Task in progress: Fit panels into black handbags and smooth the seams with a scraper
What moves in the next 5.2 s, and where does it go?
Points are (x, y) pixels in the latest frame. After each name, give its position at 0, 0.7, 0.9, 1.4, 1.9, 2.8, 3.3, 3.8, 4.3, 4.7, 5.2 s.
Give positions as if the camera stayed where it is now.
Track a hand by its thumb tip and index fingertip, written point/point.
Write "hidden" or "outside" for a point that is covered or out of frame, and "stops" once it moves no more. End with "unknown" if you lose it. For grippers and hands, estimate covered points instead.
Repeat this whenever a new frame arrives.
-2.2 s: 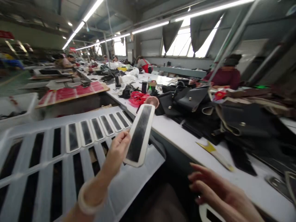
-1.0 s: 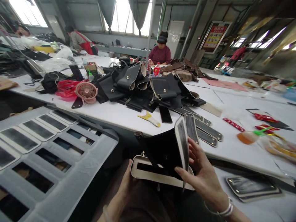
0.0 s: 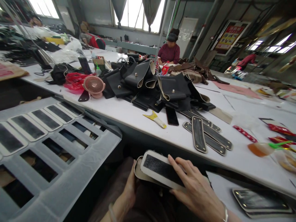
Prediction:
white-edged black base panel: (164, 170) (164, 181) (165, 176) (165, 173) (166, 173) stops
black leather handbag: (155, 180) (162, 179) (163, 178) (162, 178) (163, 180) (164, 182) (164, 184) (165, 180) (168, 180) stops
left hand: (135, 162)/(142, 162) (137, 164)/(145, 169) (136, 162)/(145, 166) (135, 161)/(145, 165) (135, 161)/(144, 162) (135, 162)/(142, 162) (134, 161)/(143, 164) (138, 166)/(139, 160) (151, 164)/(148, 152) (173, 181)/(173, 162) (176, 185)/(178, 165)
right hand: (179, 185)/(170, 157) (168, 194)/(159, 171) (168, 190)/(160, 168) (170, 176)/(161, 166) (160, 172)/(152, 164) (150, 173)/(144, 165) (158, 169)/(153, 164) (177, 206)/(175, 189) (209, 199)/(201, 196) (199, 193)/(193, 203) (179, 209)/(176, 195)

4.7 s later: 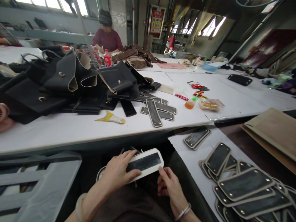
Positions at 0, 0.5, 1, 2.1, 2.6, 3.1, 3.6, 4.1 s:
left hand: (138, 171)/(136, 152) (140, 175)/(140, 153) (134, 187)/(141, 152) (126, 182)/(126, 152) unknown
right hand: (160, 165)/(160, 174) (147, 193)/(142, 183) (149, 190)/(141, 179) (119, 192)/(117, 201) (109, 184)/(106, 187) (110, 184)/(105, 185) (111, 182)/(105, 185) (106, 181)/(102, 185)

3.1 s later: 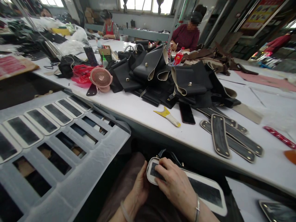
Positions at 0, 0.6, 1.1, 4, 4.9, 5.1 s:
white-edged black base panel: (186, 184) (187, 184) (189, 184) (175, 179) (184, 177) (185, 178)
black leather handbag: (182, 189) (182, 187) (184, 187) (177, 185) (185, 179) (186, 180)
right hand: (159, 177)/(156, 175) (161, 176)/(156, 175) (158, 172)/(155, 174) (216, 187)/(203, 186) (206, 178)/(197, 175) (207, 178)/(196, 174)

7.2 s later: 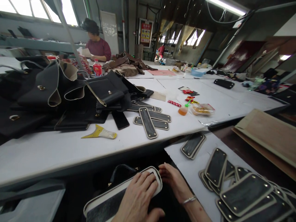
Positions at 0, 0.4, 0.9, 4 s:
white-edged black base panel: (124, 197) (124, 197) (127, 193) (131, 194)
black leather handbag: (126, 195) (127, 196) (130, 193) (130, 190)
left hand: (165, 216)/(162, 185) (162, 216)/(163, 184) (162, 214)/(165, 183) (124, 186)/(131, 174)
right hand: (163, 165)/(157, 171) (158, 167)/(146, 170) (161, 168)/(149, 167) (121, 172)/(126, 172)

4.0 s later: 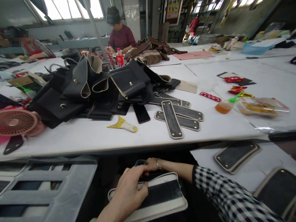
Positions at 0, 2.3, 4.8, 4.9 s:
white-edged black base panel: (150, 197) (148, 199) (133, 212) (133, 210)
left hand: (143, 186)/(151, 174) (154, 196)/(170, 178) (136, 170)/(136, 172) (136, 168)/(135, 170)
right hand: (140, 165)/(145, 166) (145, 163)/(148, 164) (116, 186)/(117, 190) (114, 187)/(117, 189)

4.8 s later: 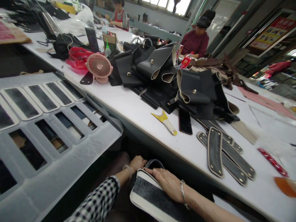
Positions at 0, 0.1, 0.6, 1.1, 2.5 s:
white-edged black base panel: (160, 202) (160, 201) (157, 199) (170, 208) (172, 204)
black leather handbag: (160, 192) (160, 192) (157, 193) (171, 201) (173, 204)
left hand: (148, 163)/(145, 164) (148, 161)/(145, 162) (151, 155)/(149, 154) (160, 180)/(155, 181) outside
right hand: (153, 169)/(143, 170) (150, 168)/(142, 169) (144, 173)/(137, 164) (175, 190)/(164, 176) unknown

